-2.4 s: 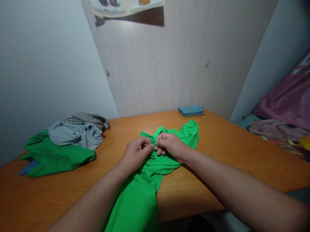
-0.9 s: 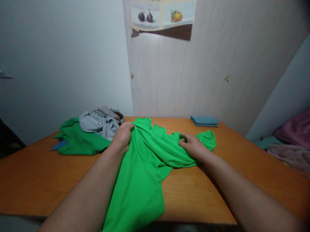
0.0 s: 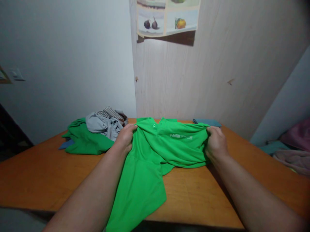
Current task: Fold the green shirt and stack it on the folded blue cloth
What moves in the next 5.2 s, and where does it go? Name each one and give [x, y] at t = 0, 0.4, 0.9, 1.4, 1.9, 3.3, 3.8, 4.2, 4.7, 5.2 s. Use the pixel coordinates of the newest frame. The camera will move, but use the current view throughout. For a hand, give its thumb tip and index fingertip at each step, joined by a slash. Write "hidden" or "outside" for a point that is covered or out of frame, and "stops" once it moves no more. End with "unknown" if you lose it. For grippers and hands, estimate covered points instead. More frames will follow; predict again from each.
bright green polo shirt: [153, 159] [154, 157] [155, 161] [157, 162] [158, 162] [156, 180] [156, 167] stops
left hand: [139, 127]/[137, 126] [137, 126]/[135, 127] [142, 124]/[140, 126] [160, 136]/[159, 133] [167, 144]/[167, 143] [179, 174]/[170, 174] unknown
right hand: [208, 128]/[208, 128] [208, 125]/[205, 130] [190, 131]/[187, 137] [182, 141]/[181, 140] [182, 146]/[179, 141] [176, 145]/[180, 150] [173, 153]/[179, 158] [186, 136]/[185, 139] [188, 132]/[187, 133] [189, 132]/[189, 133]

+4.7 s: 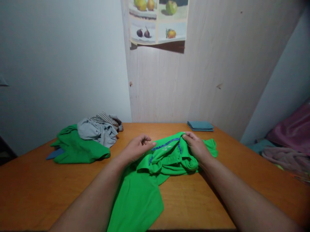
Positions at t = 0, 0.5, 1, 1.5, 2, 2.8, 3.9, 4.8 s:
left hand: [156, 144]/[152, 143] [146, 137]/[145, 140] [144, 136]/[144, 137] [154, 145]/[153, 142] [160, 153]/[158, 145] [150, 140]/[152, 138] [143, 138]/[143, 137] [139, 141]/[140, 137]
right hand: [182, 135]/[181, 136] [183, 135]/[183, 136] [183, 136]/[185, 140] [181, 138]/[181, 140] [181, 139]/[180, 141] [177, 143]/[174, 141] [180, 139]/[184, 146] [185, 137]/[185, 139]

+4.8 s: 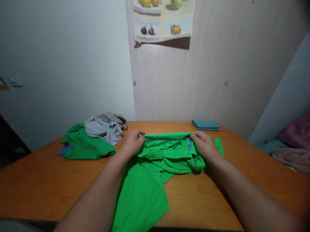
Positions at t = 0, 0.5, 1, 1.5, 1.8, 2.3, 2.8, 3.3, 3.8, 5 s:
left hand: [143, 139]/[144, 136] [146, 135]/[148, 130] [149, 138]/[150, 134] [150, 139]/[153, 134] [156, 141]/[155, 139] [153, 141]/[149, 144] [156, 144]/[152, 146] [157, 145]/[151, 148] [150, 142]/[150, 137] unknown
right hand: [190, 135]/[190, 138] [191, 136]/[190, 130] [191, 136]/[187, 132] [188, 136]/[185, 132] [185, 137]/[184, 139] [183, 144]/[179, 139] [177, 144]/[181, 144] [177, 144]/[180, 146] [181, 146]/[180, 138] [180, 150]/[177, 148]

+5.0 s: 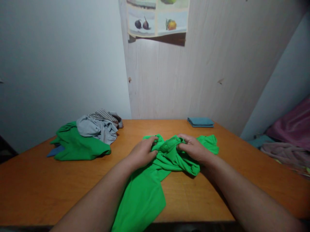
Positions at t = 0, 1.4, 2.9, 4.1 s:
right hand: [176, 148]/[173, 145] [170, 151]/[169, 152] [169, 153]/[169, 152] [167, 156]/[170, 155]

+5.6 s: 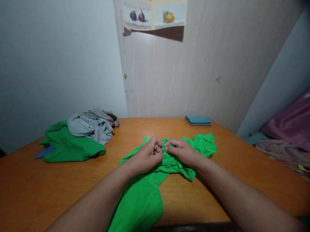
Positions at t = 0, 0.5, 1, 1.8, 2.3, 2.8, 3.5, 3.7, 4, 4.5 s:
left hand: [162, 155]/[163, 150] [163, 146]/[160, 147] [165, 146]/[160, 146] [165, 148]/[164, 149] [165, 152]/[164, 151] [166, 150]/[164, 152] [166, 149]/[161, 145] [165, 149]/[161, 144] [166, 150]/[162, 144] [163, 149]/[158, 142]
right hand: [165, 149]/[166, 151] [164, 150]/[165, 151] [168, 155]/[167, 148] [168, 149]/[166, 148] [169, 148]/[169, 149] [168, 148]/[169, 149] [167, 149]/[168, 150] stops

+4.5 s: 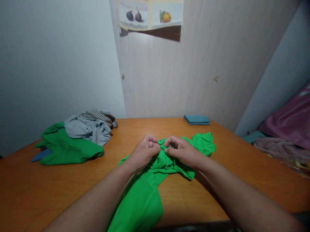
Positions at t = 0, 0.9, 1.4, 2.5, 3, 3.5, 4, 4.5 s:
left hand: [162, 149]/[157, 143] [162, 151]/[165, 149] [152, 139]/[153, 136] [149, 143]/[148, 137] [151, 144]/[149, 139] [137, 136]/[138, 135] [138, 133]/[141, 131] [135, 132]/[137, 130]
right hand: [164, 151]/[165, 148] [165, 149]/[167, 150] [167, 143]/[166, 150] [167, 146]/[168, 142] [171, 146]/[169, 141] [176, 138]/[175, 136] [167, 146]/[170, 150] [175, 140]/[175, 142]

